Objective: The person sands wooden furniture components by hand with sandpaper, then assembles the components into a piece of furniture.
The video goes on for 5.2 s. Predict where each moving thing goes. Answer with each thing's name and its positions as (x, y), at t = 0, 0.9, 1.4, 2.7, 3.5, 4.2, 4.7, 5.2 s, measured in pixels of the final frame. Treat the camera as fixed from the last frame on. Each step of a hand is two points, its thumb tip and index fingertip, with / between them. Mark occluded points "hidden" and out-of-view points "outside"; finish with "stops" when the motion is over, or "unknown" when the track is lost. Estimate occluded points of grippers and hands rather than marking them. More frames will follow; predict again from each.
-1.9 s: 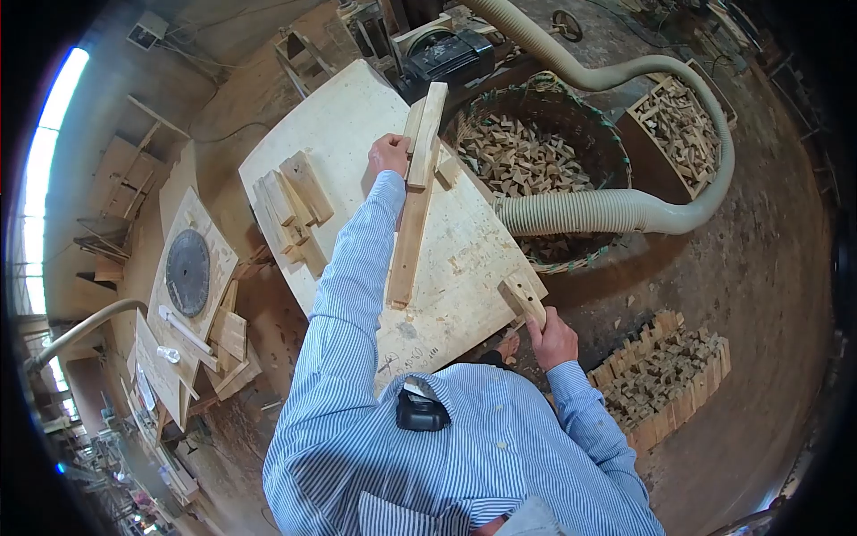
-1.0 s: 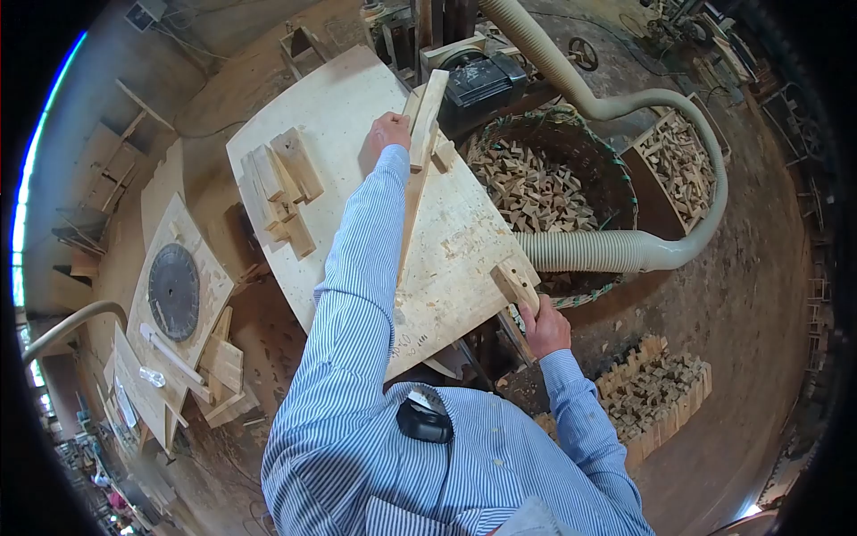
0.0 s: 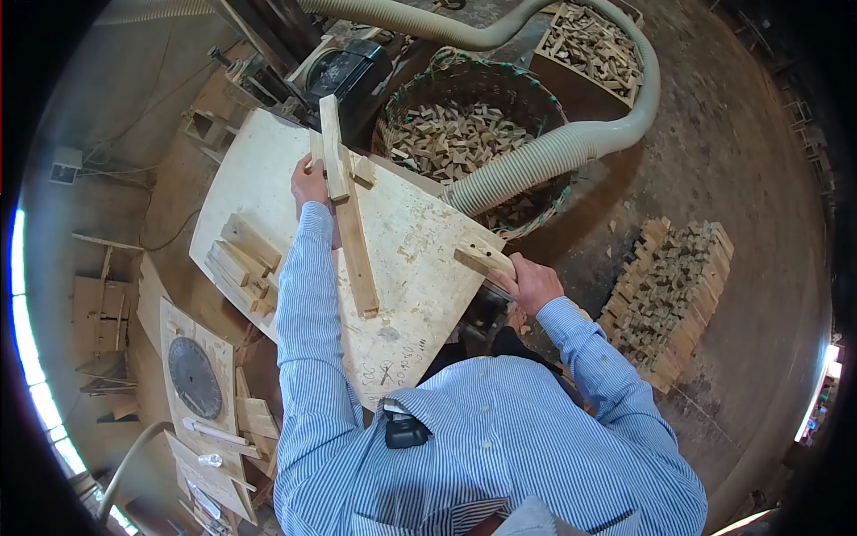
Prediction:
sliding plywood saw table with fence and handle: (348, 248) (372, 261) (369, 259) (318, 221) (363, 255) (376, 270) stops
short pale wood block: (316, 150) (349, 159) (346, 149) (300, 127) (325, 163) (436, 193) (414, 168) (408, 174)
left hand: (318, 159)/(313, 156) (350, 168)/(348, 172) (347, 160)/(346, 163) (292, 130)/(293, 134) (326, 175)/(313, 171) (424, 235)/(410, 226) (435, 215)/(402, 192) (433, 216)/(406, 193)
right hand: (497, 273)/(515, 267) (538, 296)/(551, 287) (536, 295)/(548, 286) (455, 237)/(474, 234) (521, 283)/(531, 267) (441, 213)/(437, 188) (409, 164)/(411, 151) (413, 179)/(418, 155)

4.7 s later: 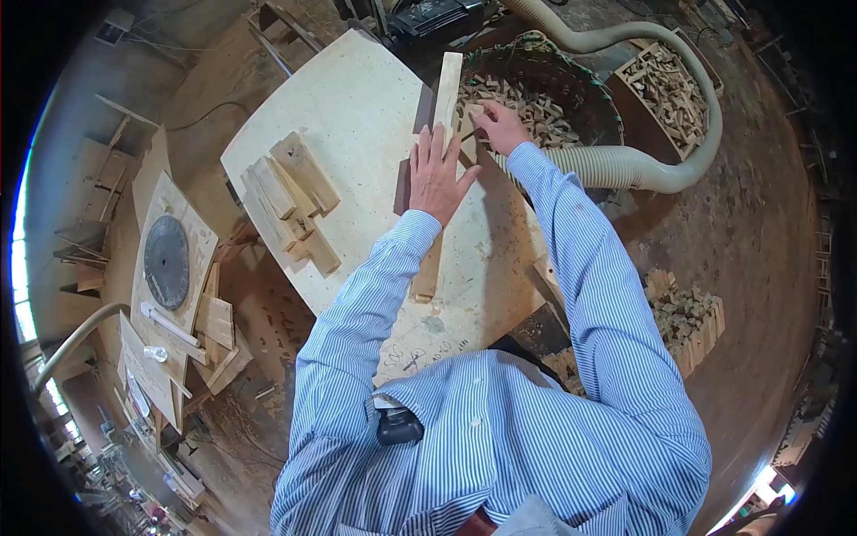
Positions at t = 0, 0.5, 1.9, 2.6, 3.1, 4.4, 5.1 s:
sliding plywood saw table with fence and handle: (391, 204) (391, 204) (353, 138) (325, 108) (329, 122) (372, 191) (366, 194)
short pale wood block: (469, 122) (462, 124) (393, 55) (393, 55) hidden hidden hidden
brown wood slat with knot: (307, 172) (307, 172) (307, 172) (307, 172) (307, 172) (307, 172) (273, 147)
left hand: (479, 167)/(455, 134) (476, 168)/(458, 137) (401, 82)/(384, 62) (370, 54)/(356, 38) unknown
right hand: (469, 114)/(474, 103) (469, 128)/(480, 109) (505, 224)/(518, 214) (462, 169)/(479, 170) (477, 185)/(493, 187) (540, 289)/(548, 275) (543, 287)/(550, 276)

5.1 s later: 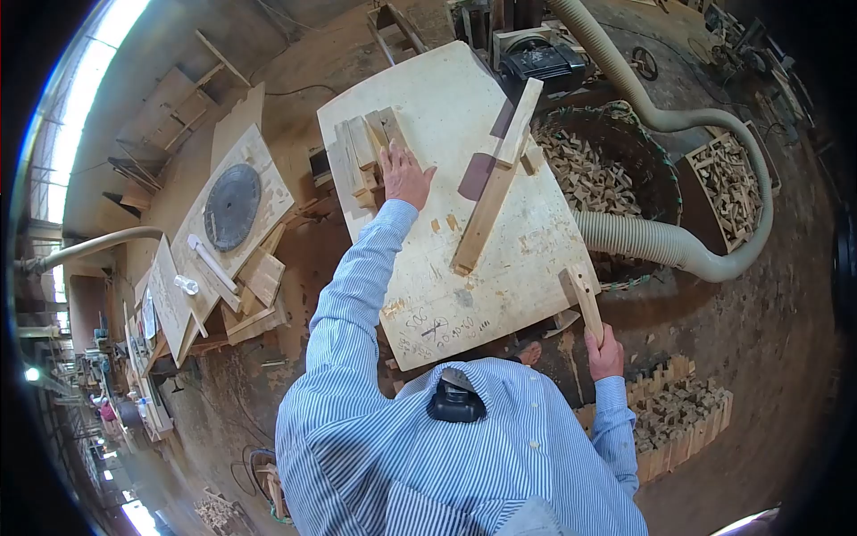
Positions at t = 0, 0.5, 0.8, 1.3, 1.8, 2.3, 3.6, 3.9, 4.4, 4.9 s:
sliding plywood saw table with fence and handle: (455, 208) (452, 208) (457, 205) (461, 205) (470, 203) (471, 192) (474, 212) (473, 207) (472, 202) (471, 200)
brown wood slat with knot: (388, 137) (431, 162) (457, 134) (499, 115) (503, 117) (501, 111) (495, 116) (500, 114) (502, 126) (505, 116)
left hand: (433, 169)/(408, 147) (416, 148)/(430, 133) (437, 147)/(441, 135) (502, 128)/(484, 124) (495, 129)/(488, 123) (493, 124)/(488, 113) (491, 127)/(487, 117) (490, 130)/(485, 111) (489, 143)/(480, 138) (495, 128)/(489, 126)

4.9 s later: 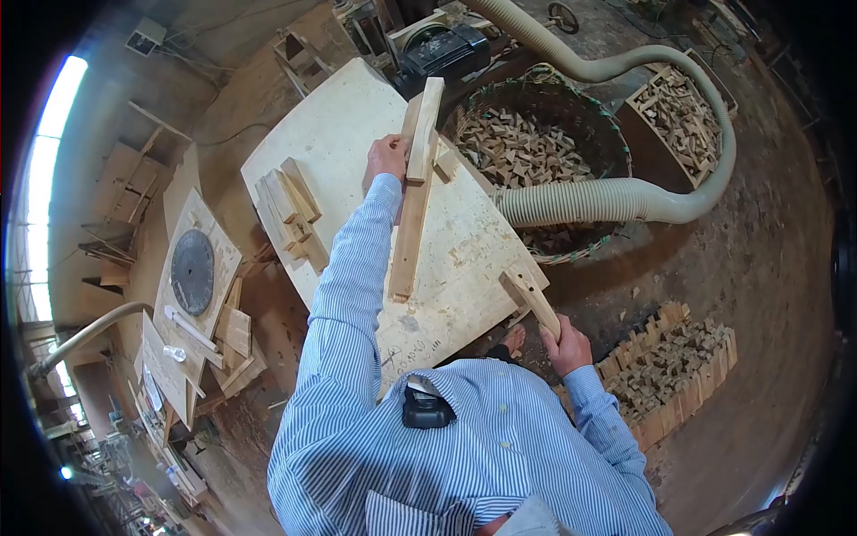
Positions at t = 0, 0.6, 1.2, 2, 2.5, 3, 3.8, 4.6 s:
left hand: (405, 140)/(400, 138) (404, 130)/(397, 131) (403, 131)/(397, 133) (389, 140)/(383, 127) (404, 151)/(397, 150) (409, 129)/(404, 130) (406, 118)/(401, 120) (406, 124)/(400, 121)

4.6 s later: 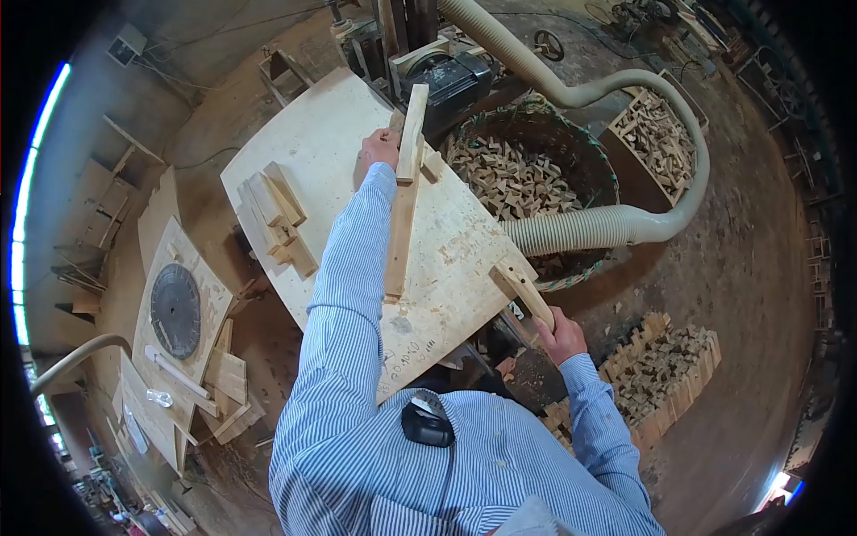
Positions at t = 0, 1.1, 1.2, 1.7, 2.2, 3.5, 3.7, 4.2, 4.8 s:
brown wood slat with knot: (395, 126) (401, 125) (402, 123) (400, 121) (399, 115) (397, 124) (398, 124) (382, 131) (437, 187)
left hand: (395, 133)/(389, 132) (397, 134)/(394, 138) (397, 132)/(395, 136) (396, 129)/(396, 133) (394, 125)/(392, 127) (394, 124)/(389, 125) (392, 127)/(384, 123) (372, 127)/(380, 130) (417, 179)/(427, 187)
right hand: (537, 320)/(546, 311) (540, 322)/(550, 316) (539, 322)/(550, 316) (538, 323)/(547, 314) (535, 319)/(543, 308) (539, 320)/(548, 315) (540, 320)/(549, 313) (531, 288)/(551, 261) (441, 199)/(446, 195)

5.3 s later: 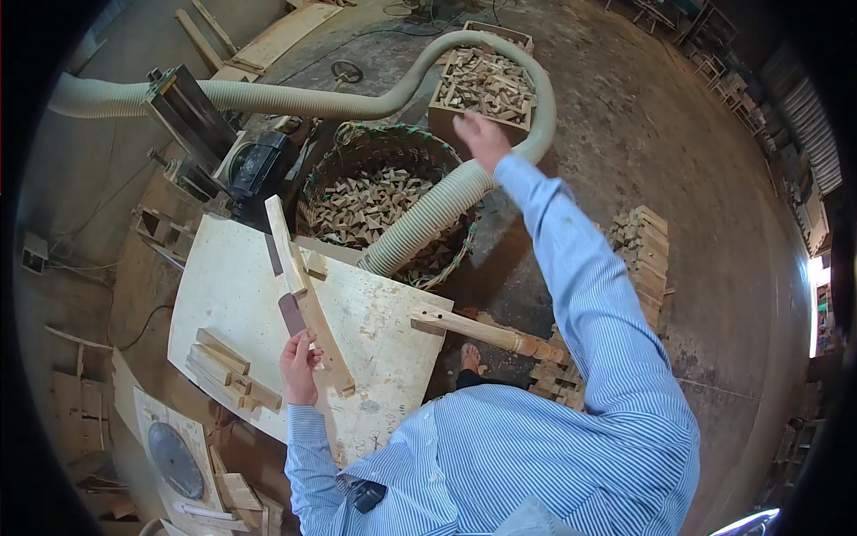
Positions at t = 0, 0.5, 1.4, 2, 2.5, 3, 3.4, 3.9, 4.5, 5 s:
sliding plywood saw table with fence and handle: (305, 328) (300, 333) (299, 347) (295, 345) (296, 342) (296, 337) (296, 334) (290, 328) (253, 311) (245, 306)
greyish wood slat: hidden hidden (205, 392) (200, 384) (254, 282) (267, 260) (268, 255) (258, 249) (222, 232) (217, 231)
left hand: (302, 336)/(307, 331) (253, 366)/(240, 363) (224, 363)/(200, 362) (222, 397)/(206, 395) (267, 310)/(249, 302) (278, 283)/(262, 275) (274, 269)/(265, 265) (263, 264)/(253, 259) (227, 244)/(220, 242) (220, 241)/(214, 239)
right hand: (459, 121)/(461, 120) (432, 322)/(432, 295) (427, 327)/(430, 296) (424, 327)/(428, 297) (429, 329)/(431, 297) (430, 330)/(430, 297) (445, 337)/(459, 325) (431, 330)/(446, 319) (372, 306)/(390, 296) (353, 302)/(373, 293)

